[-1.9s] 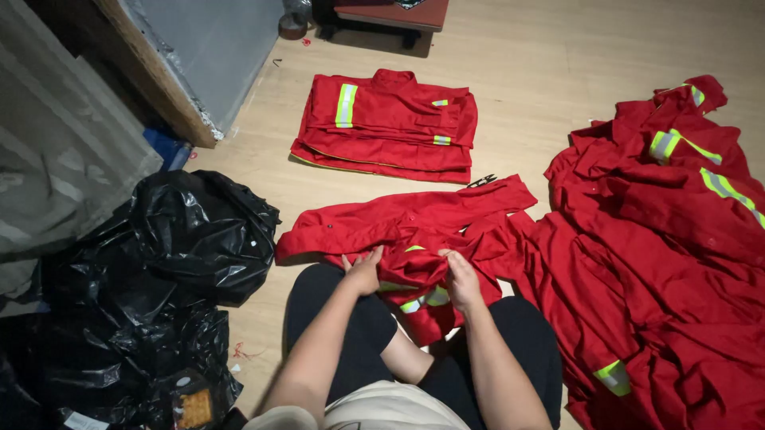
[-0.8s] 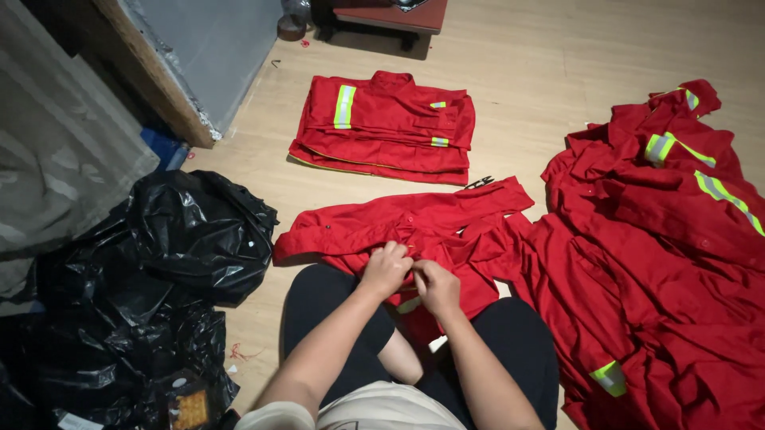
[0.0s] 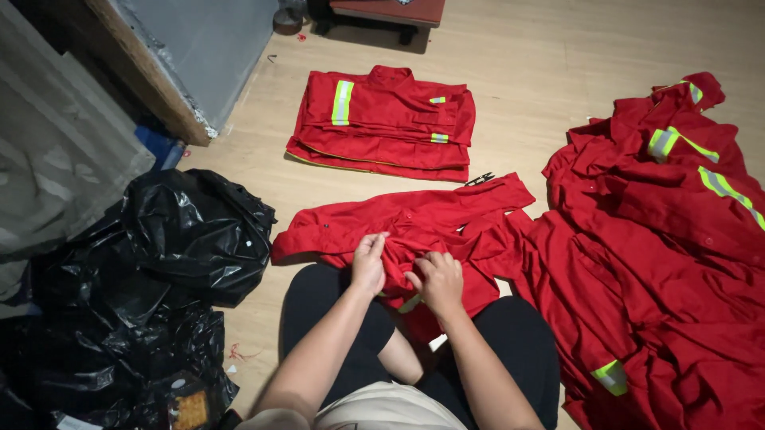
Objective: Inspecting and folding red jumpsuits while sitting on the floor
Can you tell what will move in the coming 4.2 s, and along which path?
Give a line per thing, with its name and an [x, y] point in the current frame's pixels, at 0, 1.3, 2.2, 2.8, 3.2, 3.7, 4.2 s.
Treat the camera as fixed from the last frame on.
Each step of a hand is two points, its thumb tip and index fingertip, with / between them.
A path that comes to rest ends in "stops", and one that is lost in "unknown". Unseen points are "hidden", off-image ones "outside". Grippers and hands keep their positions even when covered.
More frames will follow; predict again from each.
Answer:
left hand: [381, 235]/[383, 233] [385, 275]/[387, 267] [431, 262]/[433, 251] [373, 224]/[380, 222] [424, 264]/[413, 259] [401, 272]/[407, 261] [421, 275]/[423, 269]
right hand: [407, 274]/[417, 262] [436, 271]/[436, 267] [430, 264]/[433, 255] [424, 271]/[429, 266] [428, 266]/[430, 266] [442, 250]/[439, 250] [452, 249]/[451, 248]

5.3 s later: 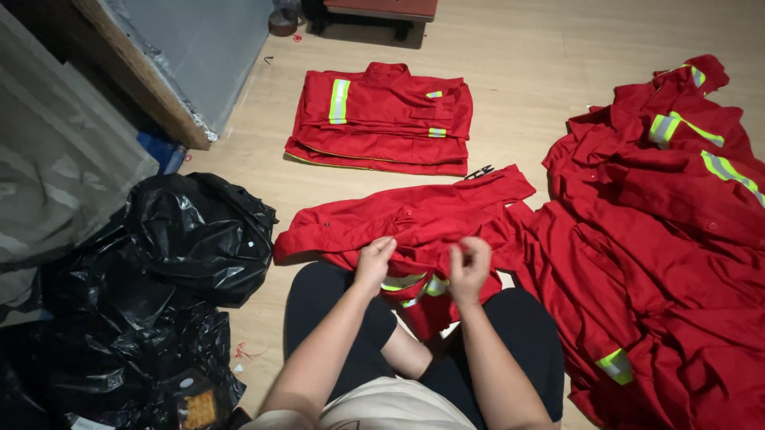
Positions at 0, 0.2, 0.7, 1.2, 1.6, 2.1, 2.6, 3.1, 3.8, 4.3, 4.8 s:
red jumpsuit with reflective stripes: [414, 233] [414, 233] [419, 234] [417, 231] [416, 230] [416, 231] [415, 232] [415, 228] [428, 236] [429, 272] [421, 278]
black thread snips: [479, 172] [479, 172] [479, 172] [479, 172] [479, 172] [479, 172] [479, 172] [479, 172] [479, 172] [479, 172] [504, 193]
left hand: [394, 240]/[397, 238] [405, 245]/[408, 241] [375, 265]/[380, 249] [417, 263]/[402, 220] [463, 266]/[460, 226] [440, 250]/[441, 247] [439, 251]/[441, 248] [456, 258]/[456, 237] [449, 251]/[451, 252] [451, 272]/[454, 274] [448, 268]/[451, 270]
right hand: [452, 246]/[464, 241] [412, 267]/[418, 248] [506, 240]/[508, 245] [503, 239]/[504, 236] [485, 254]/[488, 239] [476, 243]/[483, 234] [465, 242]/[464, 247] [466, 243]/[464, 249] [460, 246]/[457, 250] [469, 209]/[471, 211] [492, 220]/[494, 225]

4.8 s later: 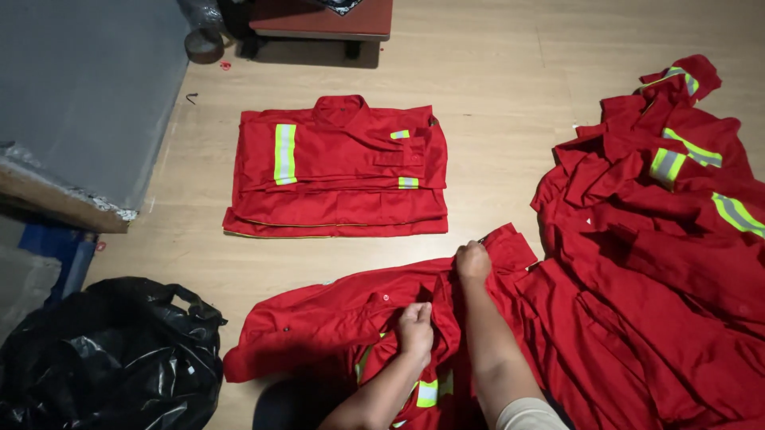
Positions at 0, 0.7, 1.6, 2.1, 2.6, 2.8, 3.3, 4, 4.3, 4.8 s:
red jumpsuit with reflective stripes: [400, 317] [401, 290] [397, 273] [399, 270] [398, 271] [398, 272] [400, 268] [395, 273] stops
black thread snips: [476, 245] [485, 307] [462, 343] [473, 342] [502, 324] [492, 332] [488, 322] [442, 317] [426, 314] [457, 302]
left hand: [427, 304]/[430, 306] [438, 284]/[440, 287] [447, 285]/[447, 283] [422, 279]/[424, 278] [333, 276]/[305, 268] [406, 303]/[396, 279] [400, 305]/[400, 309] [372, 296]/[371, 283] [373, 298]/[373, 285] [387, 300]/[385, 302]
right hand: [466, 247]/[468, 251] [483, 296]/[479, 284] [457, 314]/[464, 303] [473, 310]/[476, 302] [484, 296]/[499, 301] [465, 305]/[477, 302] [475, 293]/[477, 282] [431, 287]/[430, 280] [420, 288]/[424, 282] [450, 280]/[451, 275]

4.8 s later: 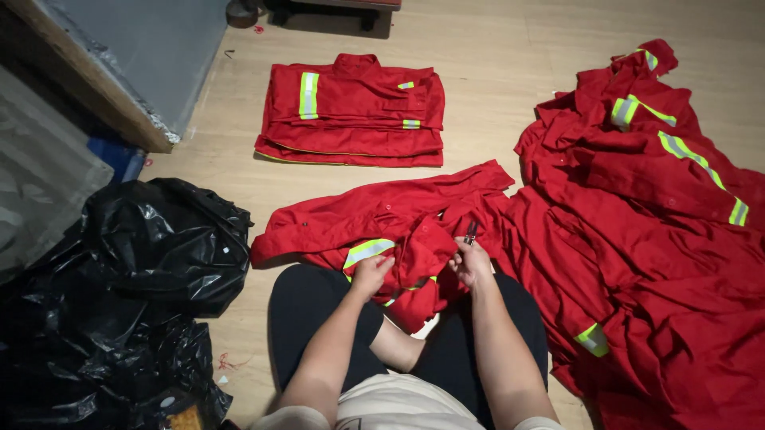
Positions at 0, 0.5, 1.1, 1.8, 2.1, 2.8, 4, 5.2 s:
black thread snips: [470, 234] [451, 239] [450, 232] [466, 227] [464, 226] [462, 225] [437, 232] [413, 236]
left hand: [394, 258]/[392, 261] [385, 253]/[385, 255] [377, 244]/[380, 246] [435, 259]/[434, 252] [434, 254]/[435, 258] [433, 254]/[431, 255] [414, 255]/[404, 239] [392, 238]/[384, 245]
right hand: [456, 241]/[457, 237] [436, 243]/[442, 243] [436, 240]/[436, 246] [450, 230]/[449, 235] [448, 230]/[449, 236] [449, 230]/[449, 233] [421, 235]/[421, 241] [415, 246]/[418, 228]

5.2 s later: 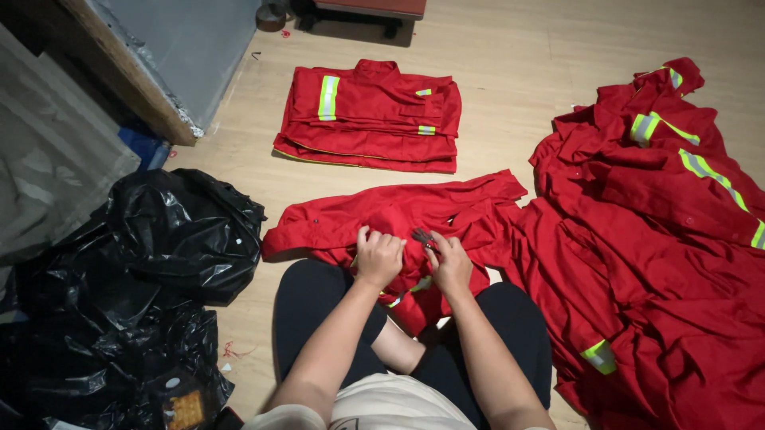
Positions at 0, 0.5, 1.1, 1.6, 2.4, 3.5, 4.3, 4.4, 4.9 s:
black thread snips: [426, 240] [423, 240] [438, 246] [470, 234] [441, 248] [450, 235] [464, 238] [467, 240] [434, 240]
left hand: [405, 240]/[397, 246] [408, 242]/[400, 250] [409, 250]/[403, 259] [392, 236]/[373, 213] [411, 236]/[403, 234] [414, 246]/[413, 248] [403, 234]/[403, 226] [402, 234]/[406, 228] [400, 224]/[430, 232]
right hand: [426, 250]/[430, 232] [422, 250]/[427, 232] [429, 244]/[428, 241] [451, 236]/[448, 236] [428, 244]/[433, 236] [439, 245]/[445, 245] [450, 236]/[456, 237] [453, 237]/[458, 239] [413, 255]/[431, 232]

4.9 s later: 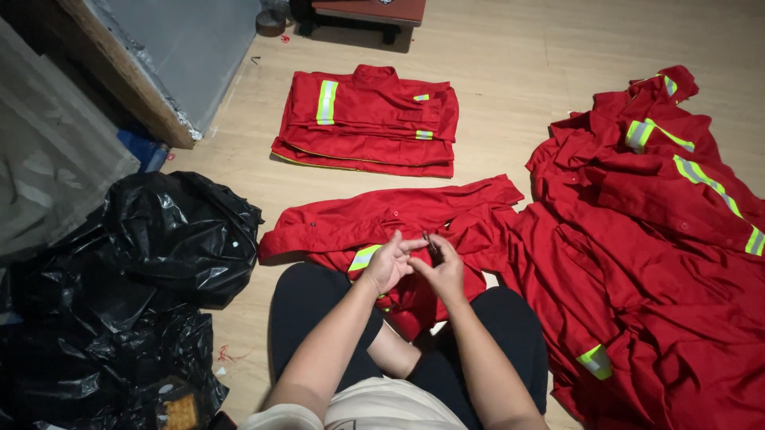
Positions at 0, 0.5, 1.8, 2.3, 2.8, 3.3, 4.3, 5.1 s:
black thread snips: [432, 245] [459, 240] [454, 246] [469, 243] [491, 245] [467, 245] [482, 247] [441, 242]
left hand: [398, 228]/[427, 237] [417, 257]/[409, 248] [419, 259]/[415, 263] [404, 250]/[401, 246] [404, 249]/[407, 253] [416, 271]/[418, 266] [336, 229]/[329, 227] [397, 257]/[403, 246]
right hand: [411, 260]/[429, 237] [447, 239]/[441, 235] [441, 259]/[446, 257] [449, 252]/[458, 253] [458, 253]/[476, 254] [439, 259]/[456, 260] [480, 248]/[478, 241] [423, 249]/[441, 221]

